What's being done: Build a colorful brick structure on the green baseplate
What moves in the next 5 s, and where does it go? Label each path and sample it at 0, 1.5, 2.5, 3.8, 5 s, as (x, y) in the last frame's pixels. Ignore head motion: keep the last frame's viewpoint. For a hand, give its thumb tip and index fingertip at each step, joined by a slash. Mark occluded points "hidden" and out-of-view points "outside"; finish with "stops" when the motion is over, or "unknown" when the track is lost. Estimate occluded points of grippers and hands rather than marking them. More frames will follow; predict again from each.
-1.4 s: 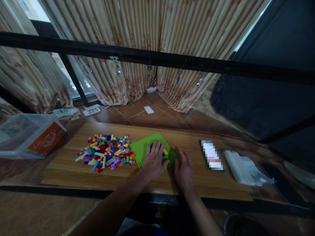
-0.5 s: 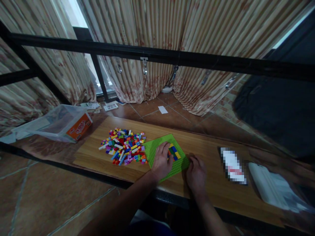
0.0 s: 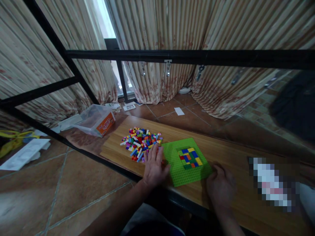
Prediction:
left hand: (168, 165)/(164, 148) (149, 159)/(137, 145) (137, 161)/(136, 153) (128, 144)/(129, 139) (131, 132)/(128, 128)

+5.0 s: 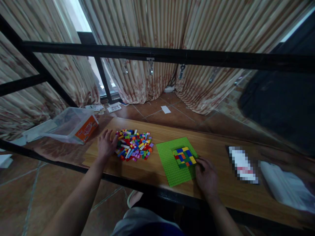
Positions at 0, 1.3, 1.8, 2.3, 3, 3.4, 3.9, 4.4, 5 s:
left hand: (117, 136)/(113, 131) (116, 129)/(121, 133) (124, 134)/(125, 131) (132, 135)/(136, 134) (129, 141)/(135, 134) (159, 160)/(161, 161) (166, 165)/(169, 165) (144, 161)/(148, 159) (121, 144)/(122, 138)

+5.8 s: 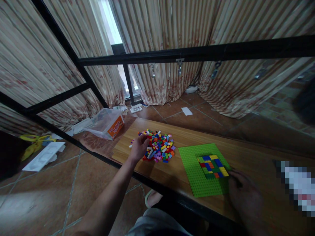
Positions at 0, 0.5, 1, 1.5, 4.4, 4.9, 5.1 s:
red brick: hidden (171, 165) (192, 190) (194, 205) hidden hidden hidden
small yellow brick: hidden (171, 169) (189, 197) hidden outside hidden hidden
left hand: (149, 139)/(150, 139) (172, 166)/(173, 162) (192, 192)/(188, 186) (196, 206)/(191, 210) (187, 233)/outside (161, 146)/(160, 154) (163, 145)/(161, 149)
right hand: (231, 179)/(229, 174) (219, 176)/(217, 170) (192, 195)/(187, 187) (193, 213)/(189, 205) unknown

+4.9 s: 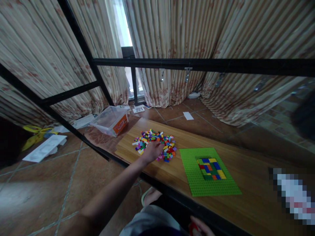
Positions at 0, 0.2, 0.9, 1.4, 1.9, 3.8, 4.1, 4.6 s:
green baseplate with brick structure: (209, 171) (209, 171) (209, 171) (202, 167) stops
red brick: hidden hidden (218, 171) (214, 164) (211, 162) stops
left hand: (164, 145)/(162, 153) (165, 145)/(163, 149) (185, 158)/(187, 156) (203, 168)/(207, 160) (203, 169)/(208, 160) (203, 169)/(209, 159) (206, 176)/(209, 159) (211, 176)/(206, 158)

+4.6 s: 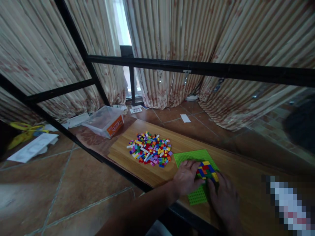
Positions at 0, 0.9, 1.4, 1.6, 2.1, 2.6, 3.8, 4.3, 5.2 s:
orange brick: hidden hidden (181, 169) (190, 180) (201, 175) (206, 175) (209, 171) hidden hidden
left hand: (206, 184)/(202, 164) (153, 142)/(156, 143) (184, 169)/(182, 167) (192, 179)/(191, 175) (202, 180)/(205, 176) (208, 179)/(208, 174) (211, 176)/(210, 168) (210, 180)/(213, 173) (210, 181)/(214, 173)
right hand: (210, 182)/(216, 172) (210, 182)/(215, 174) (220, 182)/(222, 176) (221, 182)/(222, 177) (223, 182)/(221, 177) (223, 182)/(221, 177) (223, 183)/(221, 177) (223, 183)/(220, 177) (221, 182)/(218, 177)

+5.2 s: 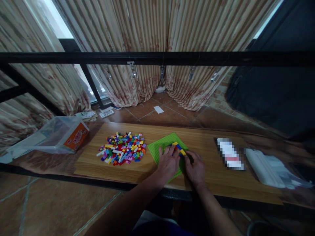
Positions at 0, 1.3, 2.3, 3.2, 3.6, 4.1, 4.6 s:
light blue brick: hidden hidden hidden (103, 157) (159, 160) (166, 157) (174, 153)
left hand: (179, 158)/(181, 150) (123, 163)/(124, 157) (103, 154)/(106, 147) (107, 151)/(109, 146) (158, 158)/(160, 155) (166, 154)/(166, 154) (175, 155)/(178, 151)

